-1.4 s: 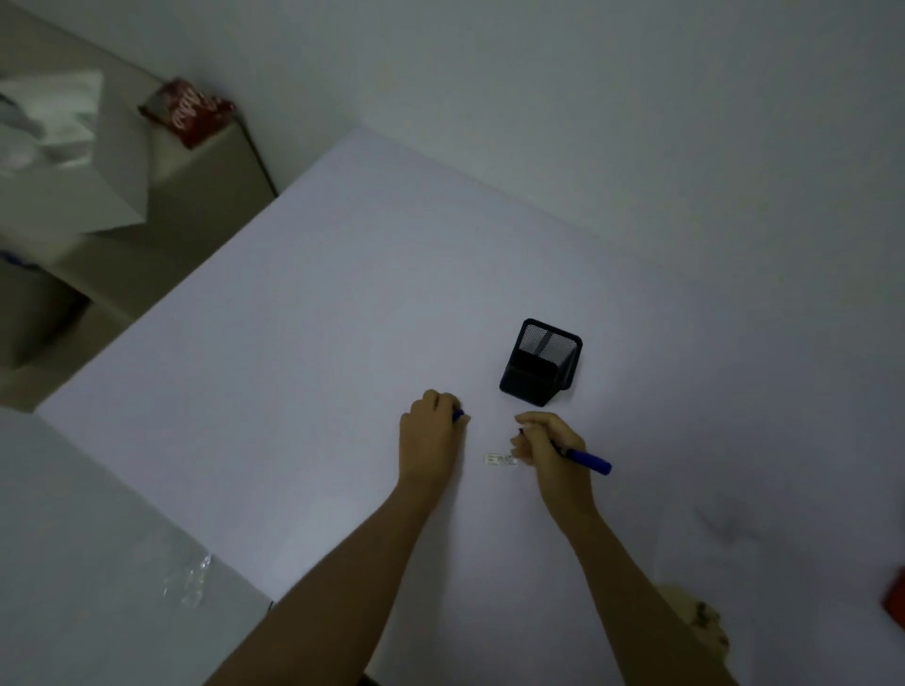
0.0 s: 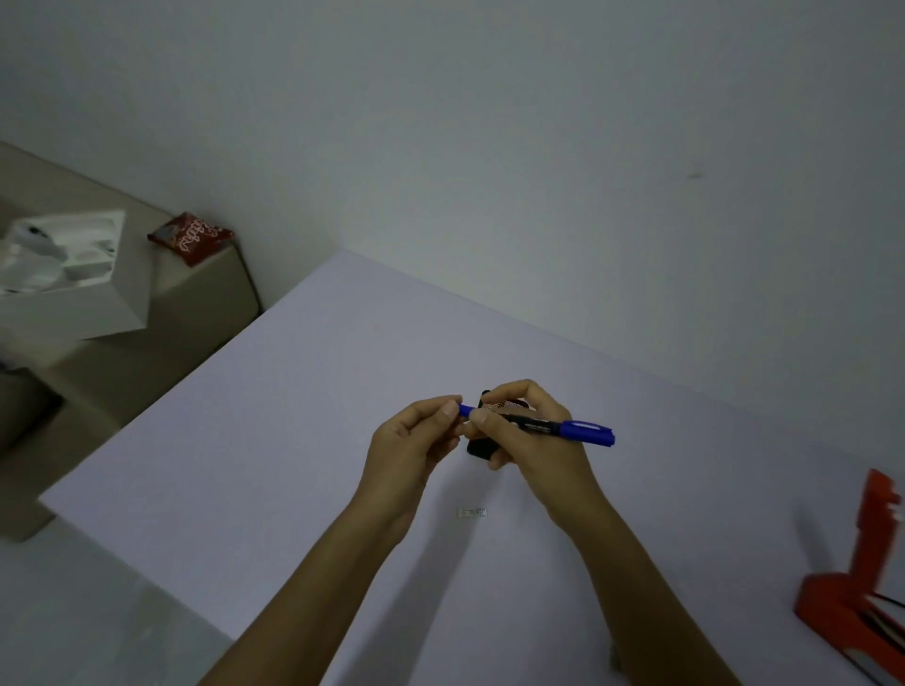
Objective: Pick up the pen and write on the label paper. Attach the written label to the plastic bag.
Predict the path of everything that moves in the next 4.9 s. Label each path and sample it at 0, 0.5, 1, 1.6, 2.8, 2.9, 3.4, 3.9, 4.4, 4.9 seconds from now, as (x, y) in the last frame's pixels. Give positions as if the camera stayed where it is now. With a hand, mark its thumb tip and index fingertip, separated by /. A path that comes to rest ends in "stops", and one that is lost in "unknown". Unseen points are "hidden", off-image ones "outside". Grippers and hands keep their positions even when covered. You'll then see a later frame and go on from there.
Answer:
blue marker pen: (540, 426) (549, 416) (480, 388) (482, 426) stops
small white label: (472, 512) (472, 512) (472, 512) (476, 510) (481, 504) (489, 482) (545, 411) (560, 433) (551, 451) (573, 449)
left hand: (449, 409)/(461, 401) (464, 418)/(473, 421) (465, 369)/(462, 371) (461, 426)/(453, 410) (474, 503)/(475, 506) (487, 482)/(488, 485) (552, 420)/(550, 414) (551, 432)/(560, 428) (544, 451)/(554, 449) (579, 450)/(576, 451)
right hand: (475, 414)/(483, 405) (483, 406)/(491, 416) (511, 485)/(513, 482) (482, 510)/(491, 506) (490, 507)/(487, 507) (499, 489)/(496, 491) (549, 414)/(534, 410) (563, 435)/(549, 425) (554, 456)/(540, 446) (576, 456)/(560, 448)

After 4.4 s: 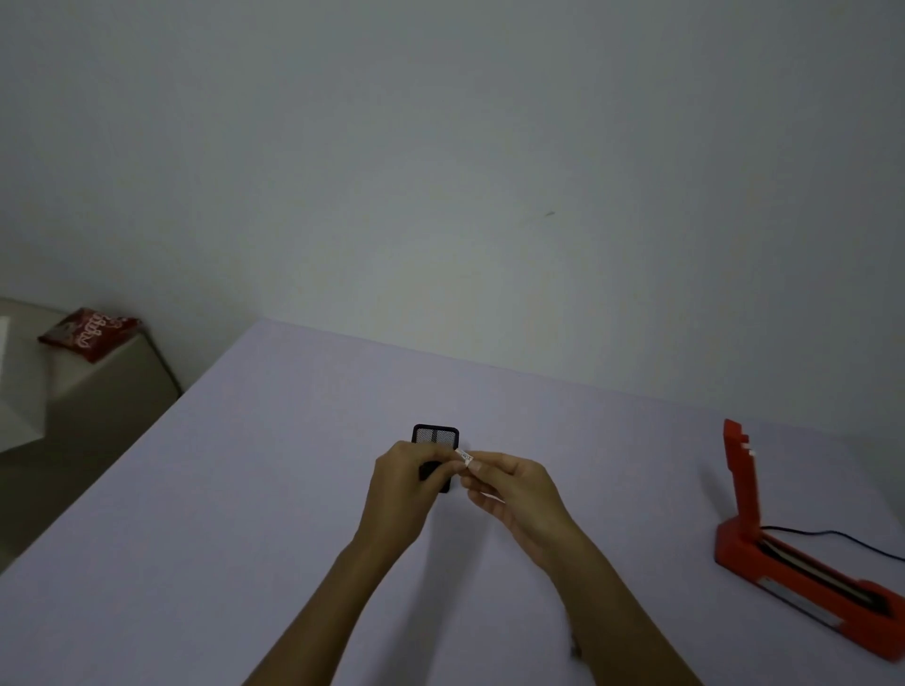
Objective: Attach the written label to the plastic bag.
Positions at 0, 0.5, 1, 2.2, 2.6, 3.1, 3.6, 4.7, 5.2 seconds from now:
small white label: (465, 458) (487, 450) (496, 456) (525, 482) (505, 488) (453, 533) (419, 524) (606, 558) (602, 560)
white label backing strip: hidden hidden hidden hidden hidden (451, 536) (432, 565) stops
left hand: (459, 459)/(468, 456) (487, 452)/(487, 453) (487, 458)/(490, 453) (506, 483)/(509, 474) (493, 488)/(491, 490) (434, 522)/(440, 528) (409, 522)/(413, 528) (587, 551)/(590, 556) (587, 554)/(586, 558)
right hand: (470, 463)/(459, 457) (490, 458)/(476, 455) (496, 463)/(482, 458) (516, 486)/(505, 476) (500, 485)/(490, 484) (481, 541)/(474, 539) (464, 540)/(464, 553) (616, 568)/(607, 568) (608, 564)/(608, 562)

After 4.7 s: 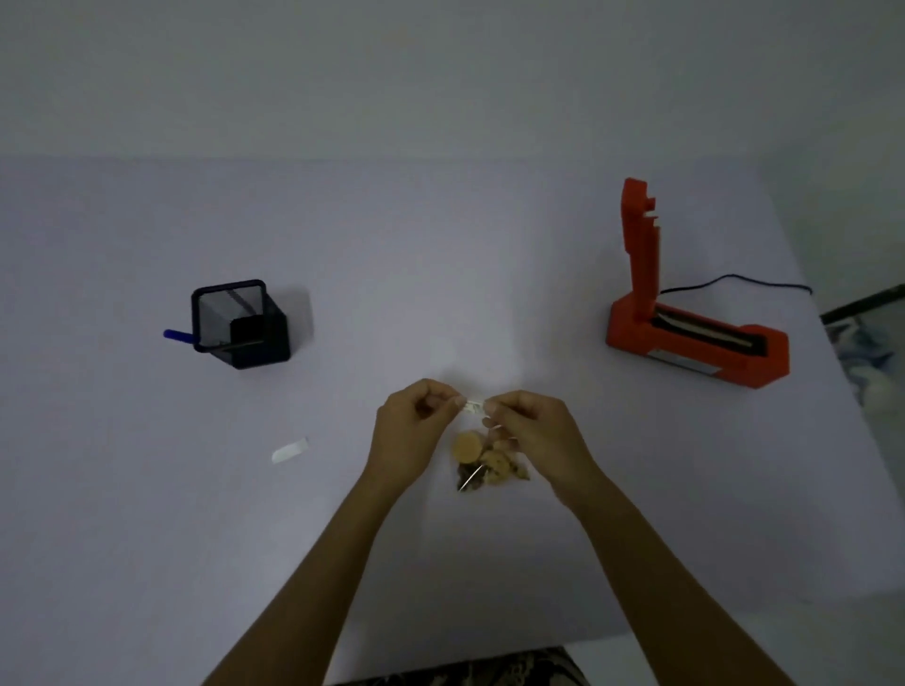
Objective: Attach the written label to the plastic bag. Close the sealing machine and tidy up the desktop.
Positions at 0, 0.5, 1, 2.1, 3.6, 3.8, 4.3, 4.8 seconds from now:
small white label: (475, 407) (476, 396) (475, 398) (477, 396) (429, 306) (406, 274) (416, 265) (419, 268)
clear plastic bag of wooden parts: (485, 431) (485, 431) (485, 431) (485, 431) (434, 329) (411, 296) (422, 295) (420, 303)
left hand: (456, 398)/(460, 403) (468, 385)/(468, 389) (470, 388)/(464, 393) (476, 426)/(471, 398) (390, 336)/(386, 320) (369, 302)/(362, 289) (398, 289)/(390, 279) (604, 299)/(594, 263)
right hand: (492, 407)/(482, 410) (493, 388)/(493, 384) (495, 388)/(494, 386) (507, 391)/(506, 380) (474, 327)/(469, 305) (450, 289)/(448, 272) (499, 332)/(508, 322) (810, 377)/(821, 357)

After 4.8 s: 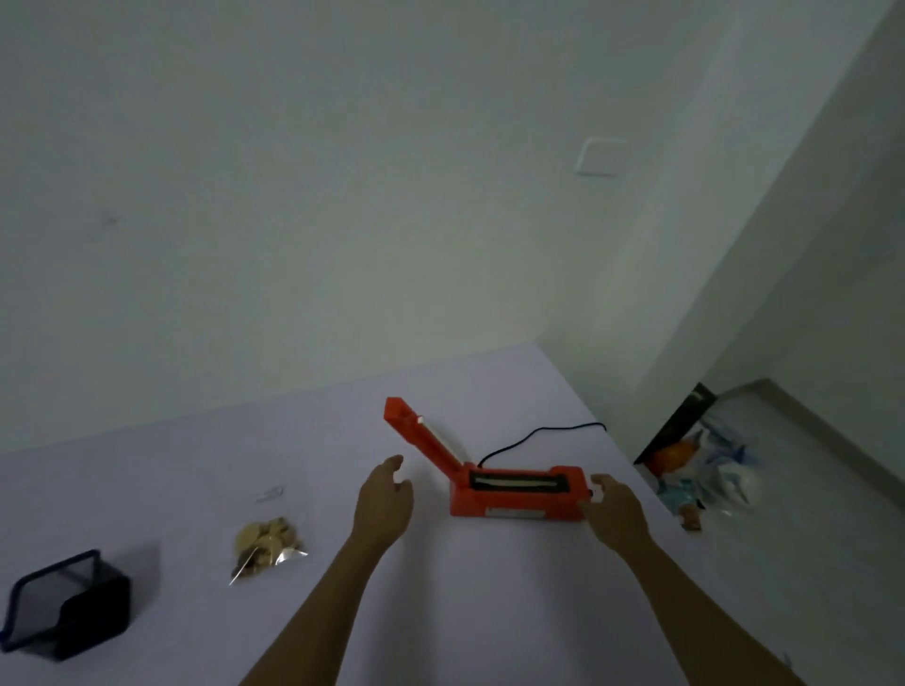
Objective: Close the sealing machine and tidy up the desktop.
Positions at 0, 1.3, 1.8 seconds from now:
red heat sealing machine: (515, 491) (489, 459) (441, 430)
left hand: (405, 484)/(396, 457) (459, 479)/(459, 439) (409, 450)/(408, 411)
right hand: (584, 502)/(591, 483) (542, 466)/(537, 435) (489, 431)/(486, 406)

